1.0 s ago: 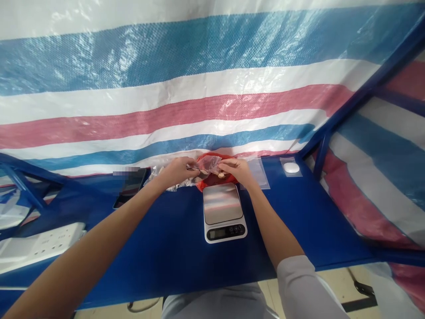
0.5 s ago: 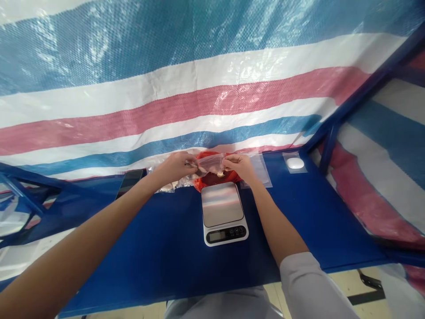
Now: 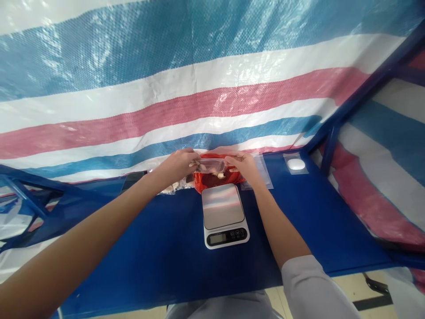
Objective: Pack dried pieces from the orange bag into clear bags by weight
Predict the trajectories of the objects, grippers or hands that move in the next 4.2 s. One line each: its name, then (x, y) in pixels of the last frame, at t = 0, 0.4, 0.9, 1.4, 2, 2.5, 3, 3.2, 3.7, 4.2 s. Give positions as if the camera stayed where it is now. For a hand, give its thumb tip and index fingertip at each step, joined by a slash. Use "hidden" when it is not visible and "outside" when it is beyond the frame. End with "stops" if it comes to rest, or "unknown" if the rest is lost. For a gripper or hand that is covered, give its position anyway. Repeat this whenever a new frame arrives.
left hand: (197, 164)/(201, 165) (202, 162)/(202, 155) (204, 152)/(203, 152) (205, 150)/(206, 150) (201, 158)/(196, 163) (198, 152)/(197, 155) (200, 152)/(198, 155) (202, 153)/(201, 156) stops
right hand: (225, 158)/(225, 156) (223, 161)/(222, 161) (221, 161)/(221, 161) (221, 163)/(219, 165) (220, 163)/(219, 164) (220, 161)/(222, 163) (224, 164)/(222, 166) (223, 164)/(222, 164) (225, 163)/(222, 164) (226, 165)/(222, 168)

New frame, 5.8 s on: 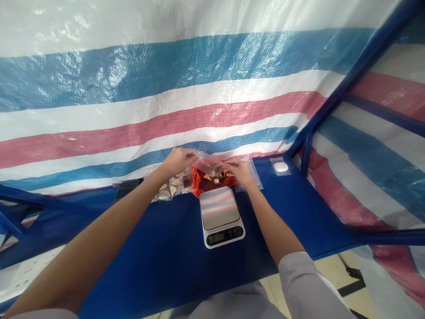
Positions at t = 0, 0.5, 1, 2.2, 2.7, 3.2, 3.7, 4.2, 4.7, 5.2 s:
clear zip bag: (210, 163) (210, 171) (206, 177) (216, 180) (219, 179) (244, 180) (249, 181) (251, 174) (249, 174) (248, 174)
left hand: (199, 157)/(197, 161) (201, 160)/(197, 163) (196, 168)/(195, 170) (202, 190)/(203, 189) (210, 194)/(208, 193) (237, 185)/(234, 187) (248, 184)/(247, 188) (257, 192)/(257, 190) (258, 196)/(254, 188) (259, 198)/(255, 189)
right hand: (223, 165)/(222, 165) (224, 168)/(225, 166) (220, 177)/(220, 175) (218, 186)/(220, 183) (227, 190)/(228, 186) (249, 171)/(248, 166) (249, 170)/(246, 166) (250, 159)/(246, 160) (244, 159)/(242, 159) (245, 172)/(241, 169)

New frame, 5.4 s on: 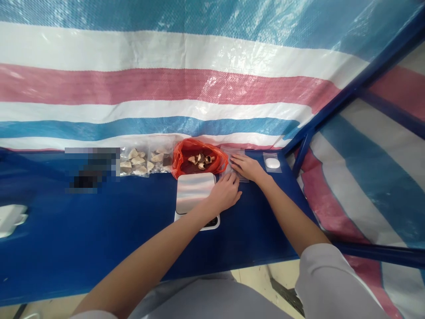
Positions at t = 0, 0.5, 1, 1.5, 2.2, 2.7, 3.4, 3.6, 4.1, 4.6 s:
left hand: (241, 192)/(239, 179) (242, 193)/(236, 179) (242, 194)/(237, 185) (192, 196)/(193, 187) (163, 200)/(163, 184) (164, 199)/(163, 182) (161, 198)/(160, 183) (154, 192)/(155, 179) (156, 171)/(161, 159) (161, 169)/(170, 156)
right hand: (232, 164)/(229, 159) (231, 164)/(227, 158) (241, 170)/(236, 163) (229, 194)/(225, 187) (222, 189)/(221, 177) (222, 189)/(221, 177) (224, 189)/(222, 178) (228, 184)/(226, 175) stops

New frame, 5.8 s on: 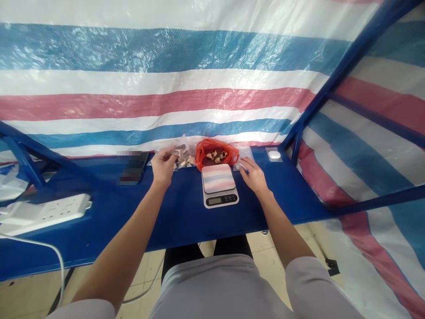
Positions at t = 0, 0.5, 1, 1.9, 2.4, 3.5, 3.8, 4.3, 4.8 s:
clear zip bag of dried pieces: (175, 155) (196, 166) (208, 171) (210, 171) (209, 170) (207, 172) (206, 173) (205, 173) (202, 172)
left hand: (178, 153)/(176, 147) (195, 167)/(191, 162) (198, 171)/(196, 166) (209, 165)/(208, 166) (210, 157)/(209, 164) (211, 164)/(209, 166) (207, 166)/(205, 169) (210, 163)/(208, 167) (199, 166)/(195, 168)
right hand: (241, 166)/(236, 161) (217, 157)/(215, 151) (216, 161)/(216, 158) (211, 159)/(209, 158) (211, 163)/(208, 160) (213, 164)/(211, 166) (214, 163)/(212, 165) (211, 163)/(209, 164) (216, 164)/(215, 168)

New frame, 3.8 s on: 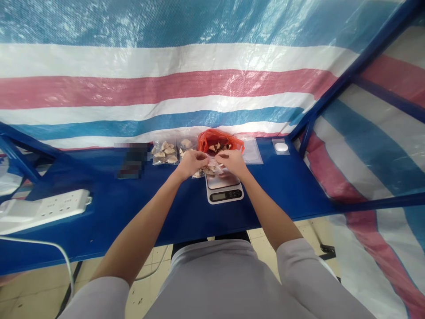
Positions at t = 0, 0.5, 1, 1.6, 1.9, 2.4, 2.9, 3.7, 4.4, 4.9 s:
clear zip bag of dried pieces: (209, 167) (208, 167) (205, 167) (202, 165) (204, 163) (204, 158) (207, 145) (208, 137) stops
left hand: (210, 160)/(208, 164) (214, 157)/(211, 162) (201, 161)/(197, 163) (203, 155)/(197, 161) (196, 160)/(193, 161) (205, 169)/(205, 155) (202, 152)/(197, 150) (199, 139)/(198, 138) (202, 136)/(202, 135) (202, 129)/(201, 123)
right hand: (217, 157)/(215, 159) (214, 157)/(212, 158) (220, 158)/(219, 162) (212, 157)/(210, 159) (215, 156)/(213, 157) (216, 147)/(215, 149) (225, 138)/(223, 137) (222, 136)/(222, 141) (224, 132)/(221, 131) (220, 137)/(218, 140)

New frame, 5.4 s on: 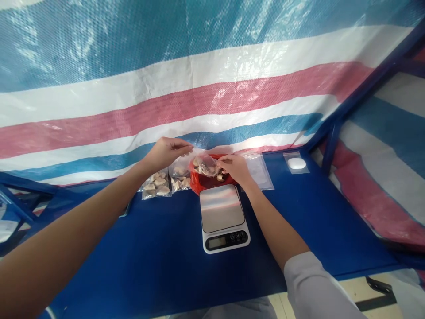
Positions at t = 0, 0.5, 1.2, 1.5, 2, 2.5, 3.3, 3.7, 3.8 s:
left hand: (195, 149)/(193, 151) (187, 163)/(184, 164) (189, 151)/(188, 154) stops

